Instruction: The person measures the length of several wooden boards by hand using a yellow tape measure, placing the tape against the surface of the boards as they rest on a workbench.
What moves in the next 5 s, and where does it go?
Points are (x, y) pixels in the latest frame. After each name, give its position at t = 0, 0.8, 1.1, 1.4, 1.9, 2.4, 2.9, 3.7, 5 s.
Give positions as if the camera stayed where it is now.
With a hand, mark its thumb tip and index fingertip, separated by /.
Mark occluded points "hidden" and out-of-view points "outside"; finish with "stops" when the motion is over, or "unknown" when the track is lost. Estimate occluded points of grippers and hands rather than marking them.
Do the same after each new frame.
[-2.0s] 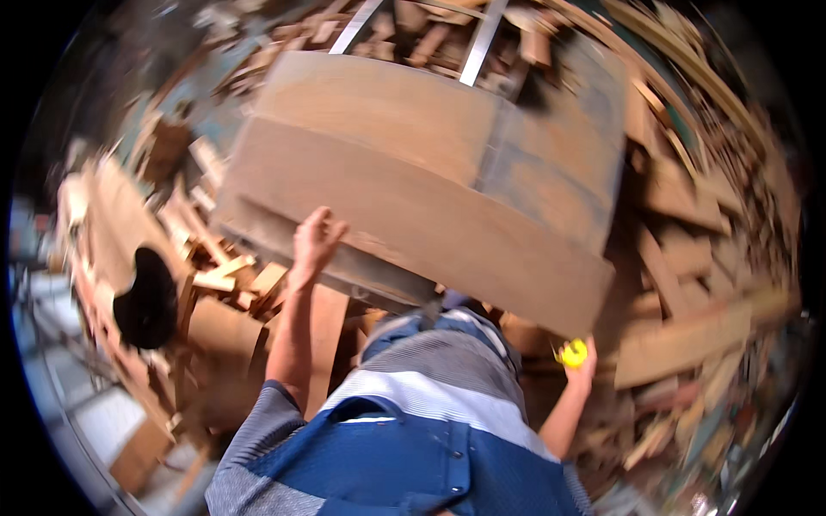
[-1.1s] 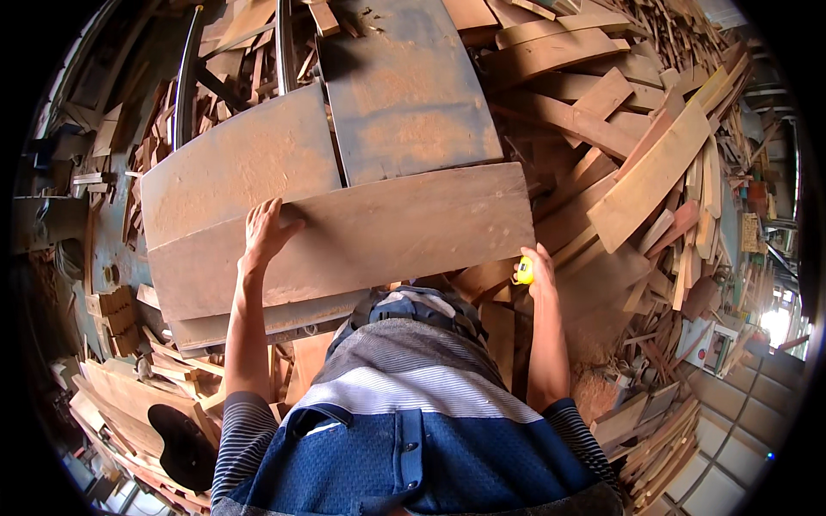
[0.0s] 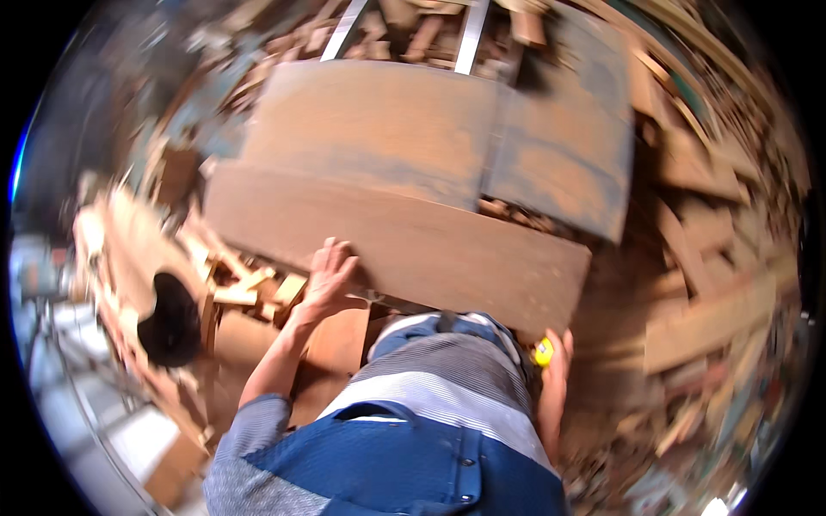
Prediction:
wide brown wooden board: (394, 243) (389, 202) (394, 202) (403, 191) stops
yellow tape measure: (543, 352) (561, 322) (547, 341) (518, 341) (481, 327) (534, 374) (509, 320) (556, 248) (590, 233)
sliding metal saw table: (374, 133) (370, 120) (382, 106) (381, 98) stops
left hand: (359, 299)/(355, 258) (361, 247)/(368, 229) (366, 250)/(364, 225) (427, 288)/(423, 267) (472, 313)/(478, 315) (321, 224)/(317, 229) (293, 214)/(301, 218) (385, 233)/(354, 205) (369, 232)/(344, 206)
right hand: (549, 330)/(559, 322) (561, 299)/(566, 298) (554, 318)/(558, 315) (528, 319)/(523, 312) (467, 325)/(490, 289) (539, 374)/(539, 352) (515, 317)/(517, 300) (546, 252)/(553, 232) (582, 241)/(590, 220)

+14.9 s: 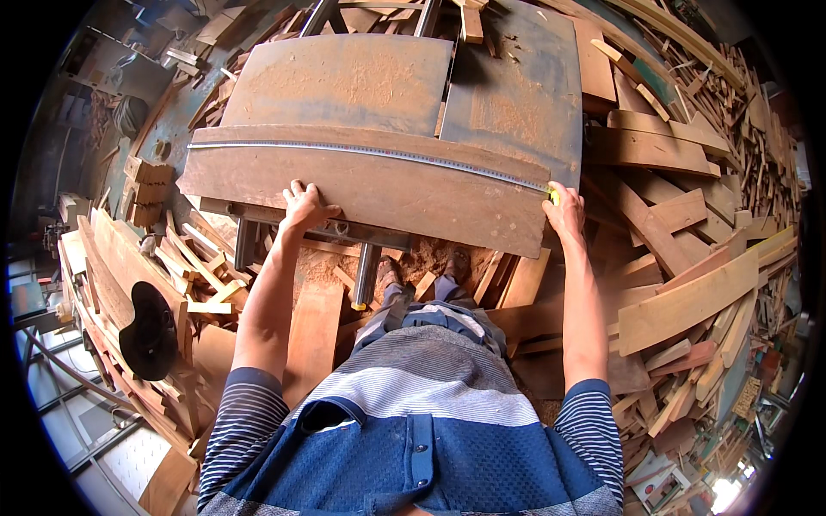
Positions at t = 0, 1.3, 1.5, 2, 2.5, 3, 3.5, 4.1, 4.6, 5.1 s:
yellow tape measure: (554, 195) (555, 195) (555, 195) (554, 195) (554, 195) (555, 196) (559, 197) (494, 236) (433, 289) (415, 290)
right hand: (547, 204)/(552, 183) (547, 204)/(552, 183) (547, 204)/(551, 182) (547, 204)/(552, 183) (547, 204)/(551, 183) (549, 202)/(553, 182) (553, 203)/(557, 182) (488, 243)/(490, 223) (435, 299)/(433, 280) (408, 297)/(420, 271)

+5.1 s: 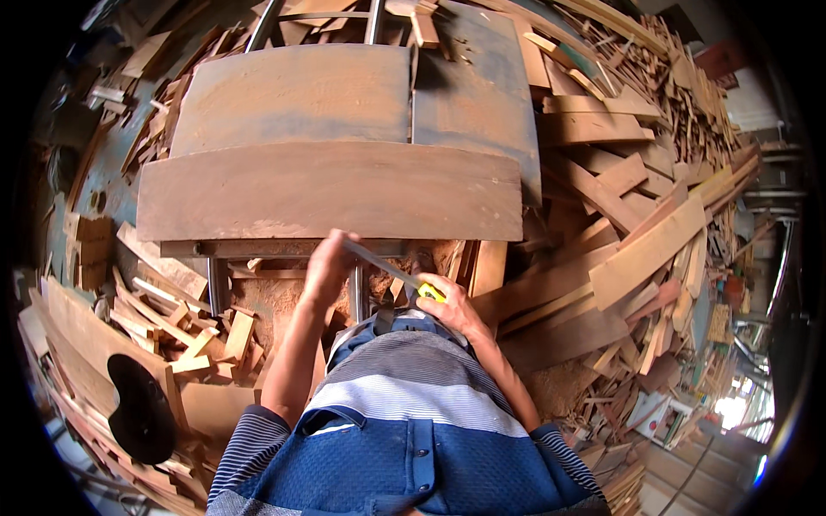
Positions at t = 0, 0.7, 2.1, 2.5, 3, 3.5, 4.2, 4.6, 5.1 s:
wide brown wooden board: (336, 191) (336, 191) (306, 194) (300, 201) (300, 208) (304, 211) (286, 215) (280, 201) (280, 201)
yellow tape measure: (431, 293) (534, 210) (531, 172) (531, 172) (531, 172) (531, 172) (529, 167) (503, 186) (410, 260)
left hand: (336, 230)/(353, 235) (350, 278)/(337, 267) (280, 223)/(266, 248) (234, 228)/(233, 253) (218, 237)/(225, 255) (242, 229)/(236, 254) (237, 242)/(225, 262) (396, 234)/(392, 233) (401, 253)/(405, 258)
right hand: (420, 302)/(422, 275) (533, 188)/(531, 190) (509, 171)/(519, 176) (472, 177)/(487, 178) (475, 206)/(478, 221) (467, 205)/(480, 211) (515, 175)/(536, 157) (507, 182)/(497, 174) (407, 272)/(404, 242)

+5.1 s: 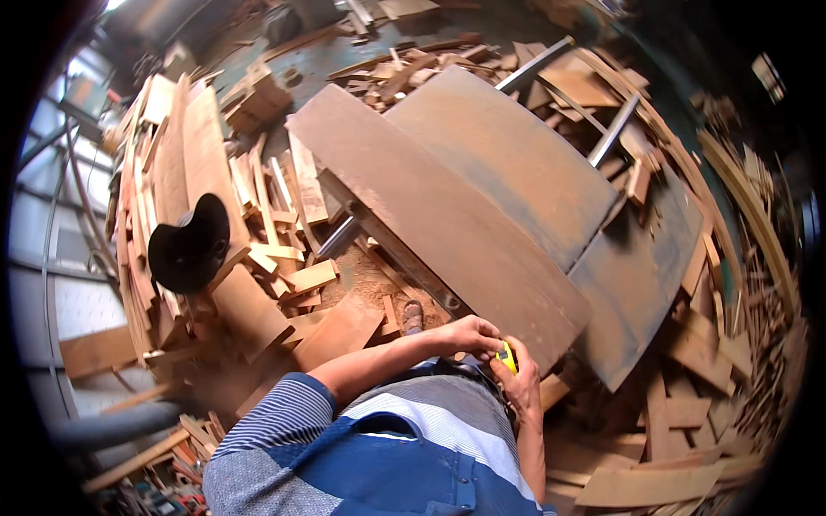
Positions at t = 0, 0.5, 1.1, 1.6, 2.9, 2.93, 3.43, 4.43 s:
wide brown wooden board: (439, 219) (439, 219) (439, 219) (439, 219) (478, 193) (475, 192) (488, 183) (497, 186)
yellow tape measure: (506, 357) (539, 421) (499, 263) (595, 322) (592, 309) (580, 313) (499, 391) (598, 359)
sliding metal saw table: (501, 165) (501, 165) (501, 165) (501, 165) (531, 137) (527, 135) (537, 129) (538, 131)
left hand: (501, 345)/(499, 350) (297, 160)/(297, 163) (415, 248)/(398, 219) (426, 275)/(431, 239) (454, 237)/(459, 205) (453, 237)/(459, 204) (471, 226)/(476, 191) (470, 229)/(478, 194)
right hand: (494, 362)/(509, 339) (554, 427)/(554, 407) (497, 270)/(503, 254) (588, 326)/(596, 307) (578, 309)/(584, 292) (567, 315)/(573, 297) (482, 393)/(494, 370) (589, 349)/(603, 353)

